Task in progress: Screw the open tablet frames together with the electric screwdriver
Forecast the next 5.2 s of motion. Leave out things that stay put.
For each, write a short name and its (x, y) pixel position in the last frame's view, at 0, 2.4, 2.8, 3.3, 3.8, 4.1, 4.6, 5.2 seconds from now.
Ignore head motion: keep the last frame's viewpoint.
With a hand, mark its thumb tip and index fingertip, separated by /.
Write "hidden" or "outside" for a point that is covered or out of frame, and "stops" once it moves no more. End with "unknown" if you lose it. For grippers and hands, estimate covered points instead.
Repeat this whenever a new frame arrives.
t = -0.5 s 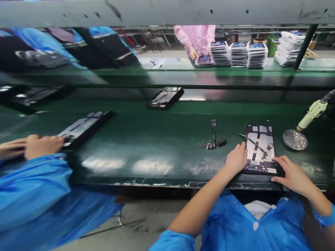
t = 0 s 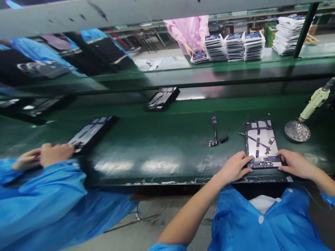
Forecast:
open black tablet frame: (262, 144) (259, 140) (263, 143) (263, 143) (263, 142) (264, 141) (264, 141) (263, 123)
pale green electric screwdriver: (315, 103) (315, 103) (315, 103) (315, 103) (315, 103) (315, 103) (315, 103) (304, 98)
left hand: (251, 171)/(253, 158) (262, 159)/(262, 158) (264, 168)/(267, 165) (264, 168)/(268, 166) (265, 165)/(268, 165) (266, 160)/(268, 161) (264, 167)/(267, 166) (264, 145)/(266, 143)
right hand: (280, 167)/(277, 158) (264, 157)/(265, 162) (277, 165)/(274, 163) (279, 164)/(278, 162) (277, 156)/(277, 154) (277, 154)/(276, 152) (282, 153)/(281, 152) (289, 99)/(294, 98)

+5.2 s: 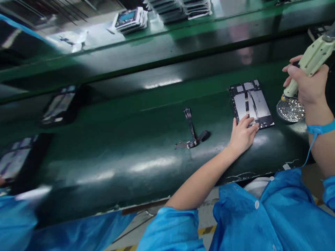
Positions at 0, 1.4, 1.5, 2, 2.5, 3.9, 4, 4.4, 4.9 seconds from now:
pale green electric screwdriver: (310, 63) (301, 77) (298, 83) (268, 98) (267, 100) (296, 79) (294, 79) (267, 96) (263, 101)
left hand: (256, 132)/(258, 129) (256, 129)/(259, 126) (257, 128)/(260, 125) (258, 127)/(261, 124) (258, 128)/(261, 124) (257, 128)/(260, 125) (257, 128)/(260, 124) (260, 131)/(260, 120) (261, 131)/(261, 120)
right hand: (283, 68)/(290, 65) (293, 78)/(298, 73) (293, 80)/(298, 74) (260, 106)/(264, 96) (257, 110)/(261, 100) (285, 78)/(291, 76) (287, 77)/(293, 75) (260, 102)/(264, 96) (255, 109)/(257, 101)

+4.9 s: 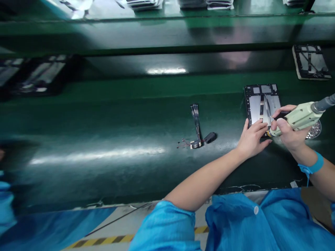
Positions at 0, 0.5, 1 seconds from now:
open black tablet frame: (264, 110) (262, 111) (246, 72)
pale green electric screwdriver: (298, 118) (286, 122) outside
left hand: (269, 141)/(271, 129) (265, 140)/(268, 130) (248, 91)/(248, 89)
right hand: (276, 120)/(279, 112) (268, 123)/(271, 118) outside

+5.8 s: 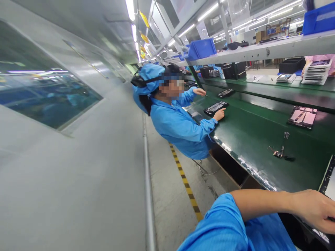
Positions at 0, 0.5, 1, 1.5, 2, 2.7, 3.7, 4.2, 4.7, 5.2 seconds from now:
open black tablet frame: (329, 183) outside outside outside outside outside outside outside outside outside
left hand: outside outside outside/(334, 231) outside outside outside outside outside outside outside

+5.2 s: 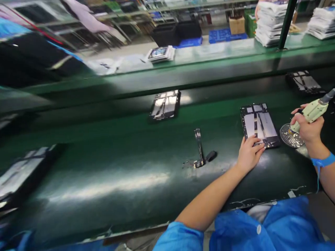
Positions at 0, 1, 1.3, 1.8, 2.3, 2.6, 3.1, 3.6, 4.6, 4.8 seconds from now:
pale green electric screwdriver: (311, 113) (293, 109) (292, 111) (257, 126) (257, 126) (282, 120) (288, 110) (287, 111) (246, 131) (247, 130)
right hand: (293, 113)/(300, 107) (286, 110)/(293, 105) (290, 110)/(297, 104) (271, 130)/(275, 121) (268, 132)/(273, 123) (288, 117)/(294, 110) (285, 109)/(292, 104) (284, 109)/(291, 105) (263, 131)/(269, 123) (262, 133)/(268, 126)

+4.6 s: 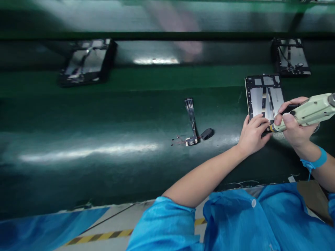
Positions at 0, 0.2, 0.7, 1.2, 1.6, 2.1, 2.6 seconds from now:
open black tablet frame: (265, 102) (265, 102) (281, 99) (317, 94) (285, 45) (282, 45) (282, 45)
open black tablet frame: (291, 57) (291, 57) (291, 57) (291, 57) (291, 57) (282, 58) hidden
pale green electric screwdriver: (306, 113) (306, 114) outside outside (321, 110) (312, 108) (315, 104)
left hand: (270, 134)/(271, 126) (269, 134)/(270, 126) (259, 130)/(261, 124) (238, 123)/(240, 119) (233, 77)/(233, 74) (253, 65)/(247, 61) unknown
right hand: (281, 114)/(291, 104) (279, 117)/(289, 108) (328, 108)/outside (318, 111)/(321, 106) (312, 109)/(309, 106) (305, 106)/(302, 104) (309, 104)/(306, 105)

